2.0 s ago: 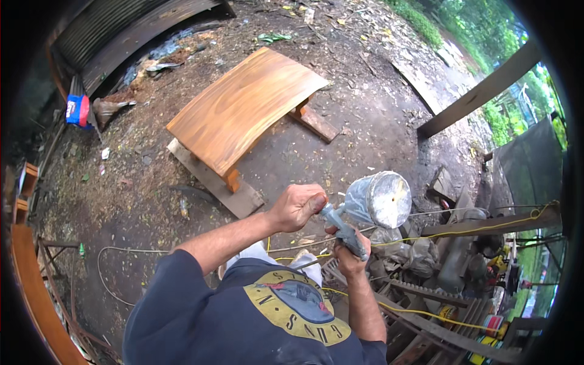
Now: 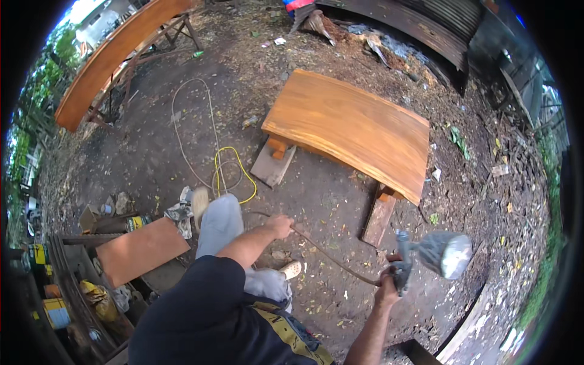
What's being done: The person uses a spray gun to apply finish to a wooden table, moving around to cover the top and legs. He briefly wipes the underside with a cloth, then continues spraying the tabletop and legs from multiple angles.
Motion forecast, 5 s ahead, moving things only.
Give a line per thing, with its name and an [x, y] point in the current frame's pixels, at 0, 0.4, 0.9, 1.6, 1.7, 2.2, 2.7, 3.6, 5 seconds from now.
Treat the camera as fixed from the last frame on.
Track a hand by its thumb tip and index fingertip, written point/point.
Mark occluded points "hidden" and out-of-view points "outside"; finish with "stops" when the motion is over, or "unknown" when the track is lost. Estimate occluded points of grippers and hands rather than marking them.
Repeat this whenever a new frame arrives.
metal spray gun with cup: [418, 256] [325, 218] [292, 191] [287, 171] [299, 176] [366, 222] [396, 259] [329, 205] [384, 259]
long beige air hose: [324, 254] [269, 239] [260, 218] [265, 214] [270, 216] [309, 237] [334, 246] [285, 228] [326, 254]
left hand: [293, 233]/[291, 227] [245, 236]/[235, 234] [242, 214]/[236, 208] [243, 212]/[237, 204] [246, 212]/[241, 204] [289, 224]/[286, 215] [312, 233]/[310, 226] [263, 225]/[260, 219] [307, 235]/[308, 229]
right hand: [388, 274]/[395, 262] [316, 236]/[315, 223] [287, 206]/[285, 197] [283, 190]/[283, 186] [292, 194]/[293, 191] [350, 230]/[353, 229] [380, 256]/[383, 256] [319, 216]/[320, 213] [368, 262]/[371, 258]

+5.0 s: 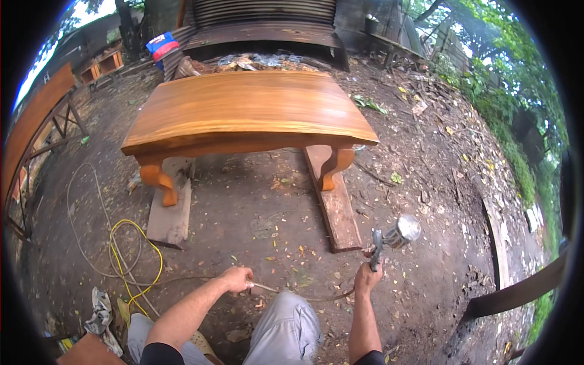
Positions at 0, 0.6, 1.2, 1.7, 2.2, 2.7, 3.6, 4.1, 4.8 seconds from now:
metal spray gun with cup: [388, 240] [378, 231] [336, 244] [335, 247] [369, 232] [404, 215] [356, 246] [380, 223] [323, 210]
long beige air hose: [299, 297] [272, 295] [253, 321] [255, 318] [301, 282] [277, 287] [242, 305] [255, 277] [218, 271]
left hand: [252, 287]/[250, 278] [220, 283]/[215, 276] [303, 253]/[316, 234] [299, 253]/[306, 242] [307, 290]/[308, 277] [200, 298]/[193, 293] [183, 292]/[174, 285] [182, 280]/[174, 271] [149, 270]/[142, 265]
right hand: [369, 264]/[369, 255] [351, 257]/[358, 239] [322, 281]/[312, 261] [322, 285]/[310, 265] [337, 269]/[338, 242] [375, 246]/[381, 223] [337, 265]/[337, 261] [353, 242]/[358, 229] [299, 223]/[304, 221]

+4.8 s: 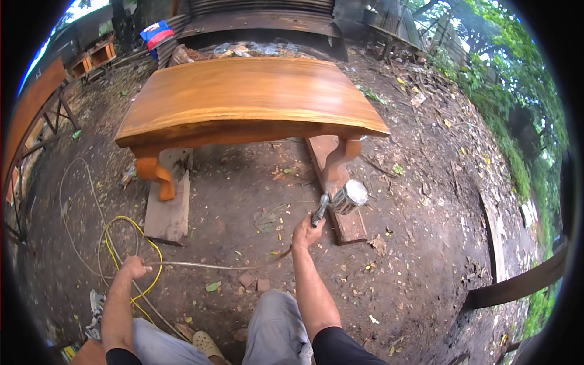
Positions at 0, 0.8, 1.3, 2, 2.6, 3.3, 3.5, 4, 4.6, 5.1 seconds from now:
metal spray gun with cup: [335, 203] [347, 192] [240, 197] [232, 215] [185, 198] [195, 216] [200, 230] [266, 233] [525, 102] [515, 74]
long beige air hose: [224, 267] [237, 260] [213, 313] [219, 328] [188, 323] [194, 329] [208, 338] [214, 351] [339, 351] [412, 268]
left hand: [150, 270]/[142, 265] [164, 281]/[157, 275] [146, 317]/[139, 313] [150, 338]/[143, 329] [125, 347]/[121, 341] [129, 331]/[123, 325] [127, 339]/[121, 334] [149, 364]/[137, 361] outside outside
right hand: [311, 216]/[315, 214] [319, 209]/[323, 200] [238, 238]/[228, 222] [234, 240]/[230, 239] [181, 234]/[182, 229] [193, 247]/[192, 242] [199, 257]/[198, 252] [266, 272]/[254, 251] [541, 151]/[519, 118] [523, 95]/[505, 80]

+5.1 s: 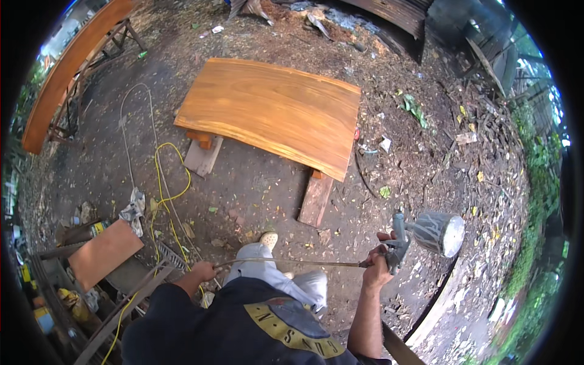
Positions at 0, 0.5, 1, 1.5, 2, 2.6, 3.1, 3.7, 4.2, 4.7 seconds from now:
metal spray gun with cup: [415, 239] [441, 193] [447, 191] [449, 203] [464, 199] [460, 203] [449, 176] [420, 117] [386, 145] [382, 157]
long beige air hose: [287, 261] [331, 255] [367, 268] [432, 272] [459, 243] [460, 243] [450, 198] [392, 178] [369, 214] [373, 216]
left hand: [221, 270]/[212, 271] [288, 299]/[280, 305] [358, 325]/[359, 330] [363, 302]/[356, 301] [463, 213]/[458, 209] [455, 220]/[450, 217] [444, 180]/[445, 189] [397, 190]/[392, 192] [361, 261]/[357, 265] [359, 252]/[355, 256]
right hand: [377, 256]/[393, 233] [421, 222]/[421, 201] [437, 223]/[434, 202] [447, 234]/[440, 221] [465, 217]/[460, 216] [467, 219]/[461, 220] [456, 182]/[452, 182] [425, 140]/[415, 130] [391, 159]/[388, 158] [388, 166]/[387, 166]

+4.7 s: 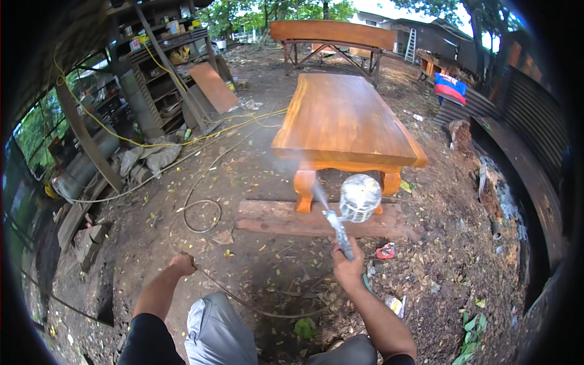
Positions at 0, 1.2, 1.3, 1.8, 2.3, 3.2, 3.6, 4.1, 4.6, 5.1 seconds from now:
metal spray gun with cup: [348, 215] [381, 252] [360, 252] [339, 251] [427, 267] [372, 257] [364, 260] [342, 229] [337, 246] [345, 231]
long beige air hose: [260, 311] [266, 308] [258, 313] [254, 320] [302, 313] [270, 333] [273, 324] [268, 323] [270, 336] [264, 326]
left hand: [195, 270]/[191, 264] [205, 271]/[198, 266] [200, 274]/[193, 269] [199, 282]/[193, 277] [246, 278]/[243, 268] [342, 257]/[342, 254] [337, 247]/[334, 259] [248, 274]/[244, 272] [225, 278]/[219, 276] [229, 274]/[223, 272]
right hand: [339, 248]/[337, 242] [363, 272]/[365, 270] [348, 274]/[349, 271] [336, 279]/[336, 270] [400, 289]/[409, 272] [358, 299]/[351, 275] [350, 295]/[344, 274] [331, 258]/[332, 253] [329, 270]/[334, 264] [335, 256]/[336, 251]

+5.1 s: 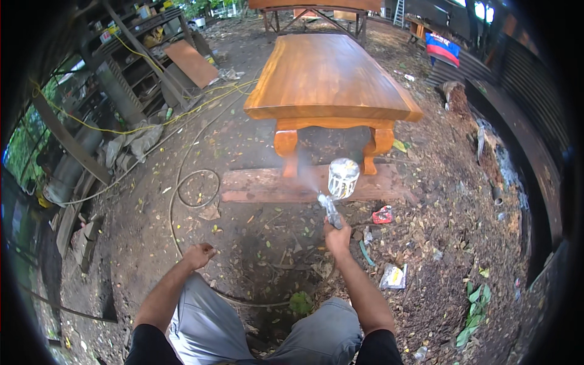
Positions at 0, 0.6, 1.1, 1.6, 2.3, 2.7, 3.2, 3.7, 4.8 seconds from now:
metal spray gun with cup: [337, 193] [395, 169] [374, 164] [367, 192] [367, 209] [374, 184] [405, 202] [406, 204] [455, 261]
long beige air hose: [255, 305] [295, 267] [307, 256] [297, 270] [269, 289] [257, 276] [272, 263] [292, 273] [228, 256]
left hand: [216, 252]/[211, 249] [208, 248]/[201, 246] [192, 261]/[185, 261] [188, 268]/[180, 266] [214, 255]/[210, 254] [207, 262]/[204, 261] [215, 259]/[212, 258] [213, 261]/[208, 259] [375, 217]/[376, 199]
right hand: [327, 223]/[328, 217] [391, 207]/[383, 186] [376, 191]/[371, 184] [371, 218]/[367, 213] [346, 228]/[351, 221] [353, 208]/[356, 204] [374, 223]/[382, 209] [393, 228]/[394, 223] [428, 324]/[426, 285]

